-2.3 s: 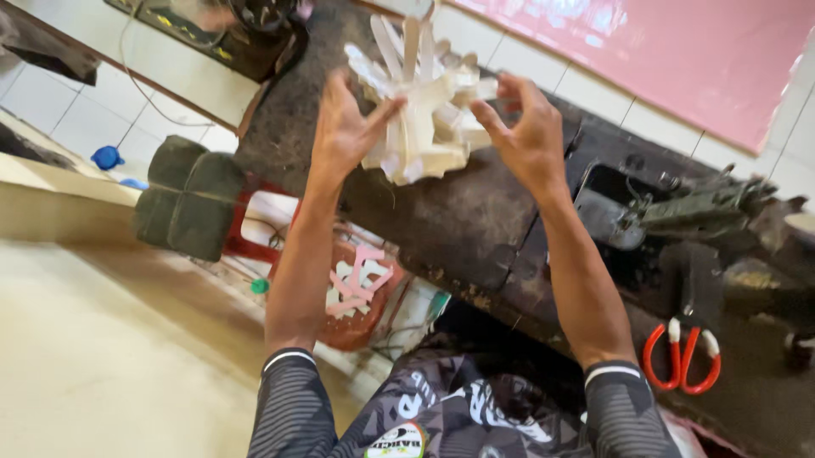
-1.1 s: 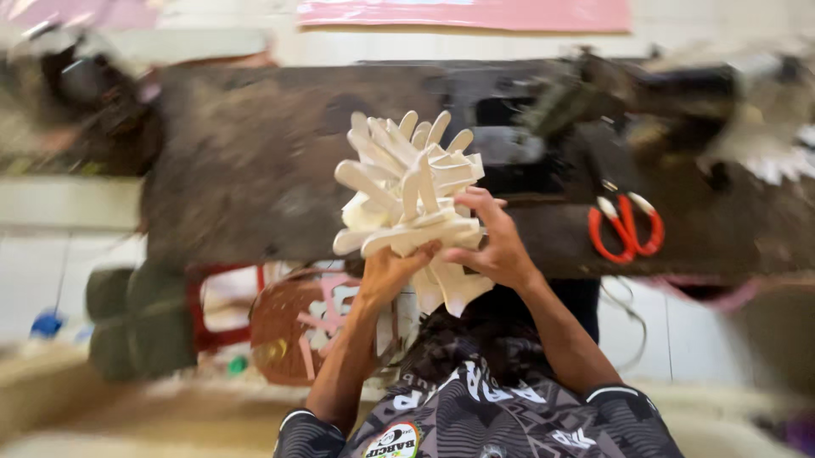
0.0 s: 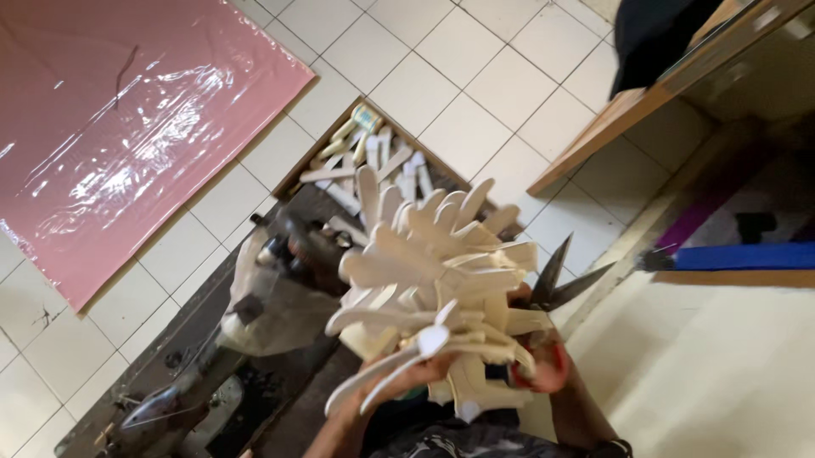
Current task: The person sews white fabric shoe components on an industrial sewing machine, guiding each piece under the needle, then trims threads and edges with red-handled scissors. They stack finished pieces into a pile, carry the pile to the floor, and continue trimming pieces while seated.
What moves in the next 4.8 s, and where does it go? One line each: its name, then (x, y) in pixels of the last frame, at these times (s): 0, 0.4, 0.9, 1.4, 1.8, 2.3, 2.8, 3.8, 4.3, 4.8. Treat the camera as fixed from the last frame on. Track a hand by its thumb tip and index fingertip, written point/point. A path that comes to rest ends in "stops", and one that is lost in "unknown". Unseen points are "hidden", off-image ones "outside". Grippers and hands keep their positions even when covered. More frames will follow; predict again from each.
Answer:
pile of white fabric shoe pieces: (433, 295) (483, 310) (417, 168) (551, 202) (481, 93) (354, 108) outside outside outside outside
red-handled scissors: (544, 309) (612, 329) (557, 156) (646, 243) (564, 102) (424, 66) outside outside outside outside
left hand: (419, 333)/(446, 325) (513, 391)/(498, 360) (460, 247)/(433, 218) (576, 253)/(556, 239) (510, 128)/(488, 127) (412, 116)/(404, 118) outside outside outside outside
right hand: (489, 356)/(494, 311) (554, 401)/(529, 345) (540, 271)/(521, 196) (580, 276)/(572, 248) (552, 101)/(515, 121) (444, 108)/(422, 115) outside outside outside outside

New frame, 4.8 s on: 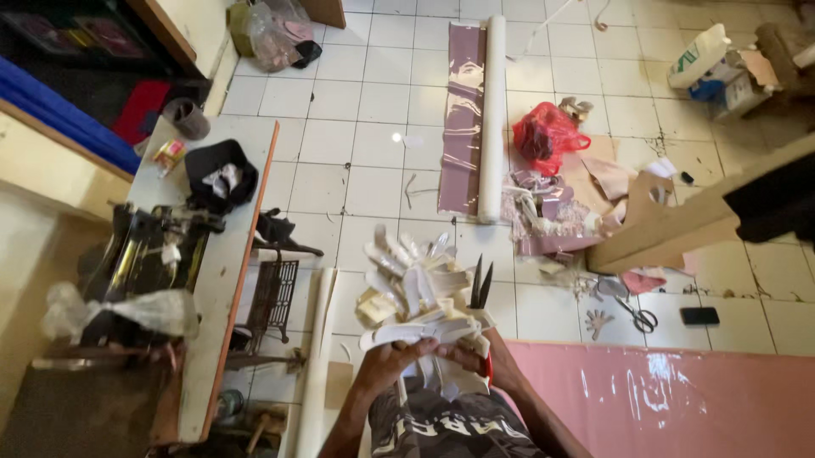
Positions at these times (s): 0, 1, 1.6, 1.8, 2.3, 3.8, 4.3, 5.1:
pile of white fabric shoe pieces: (423, 303) (472, 50) outside outside outside (638, 36) (619, 86) (604, 116)
red-handled scissors: (480, 321) (517, 46) (528, 6) outside outside (638, 19) (619, 78) (569, 114)
left hand: (431, 341)/(431, 327) (484, 45)/(481, 54) outside outside outside (649, 10)/(638, 27) (631, 71)/(622, 83) (599, 107)/(611, 101)
right hand: (442, 351)/(443, 331) (490, 58)/(490, 65) (508, 1)/(508, 11) outside outside (646, 10)/(637, 21) (636, 70)/(627, 82) (574, 107)/(565, 116)

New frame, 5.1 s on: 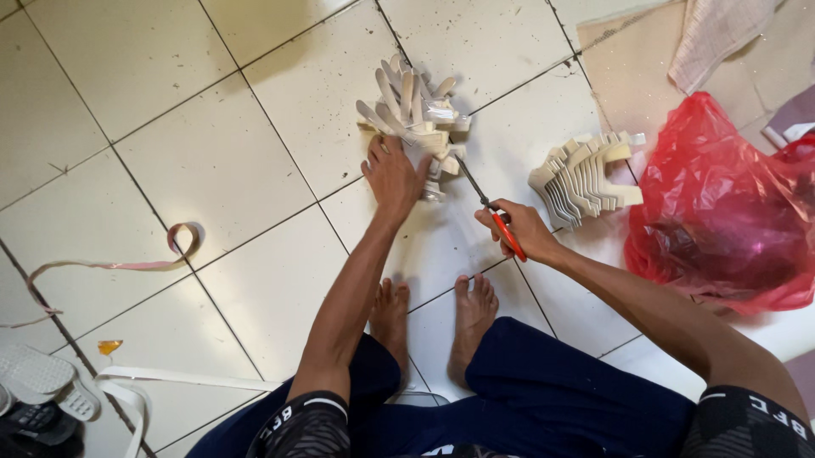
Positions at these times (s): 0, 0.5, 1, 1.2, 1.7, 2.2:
red-handled scissors: (493, 214) (520, 236) outside outside (513, 257) (465, 243)
single white fabric shoe piece: hidden (400, 140) (485, 191) (538, 219) (357, 204) (408, 261)
left hand: (439, 144)/(396, 122) (425, 141)/(404, 143) (475, 174)/(461, 137) (542, 171)/(520, 164) (364, 202)/(359, 203) (413, 240)/(404, 226)
right hand: (476, 214)/(484, 222) (511, 230)/(499, 242) outside/(769, 282) outside/(768, 324) (486, 250)/(498, 238) (446, 249)/(471, 228)

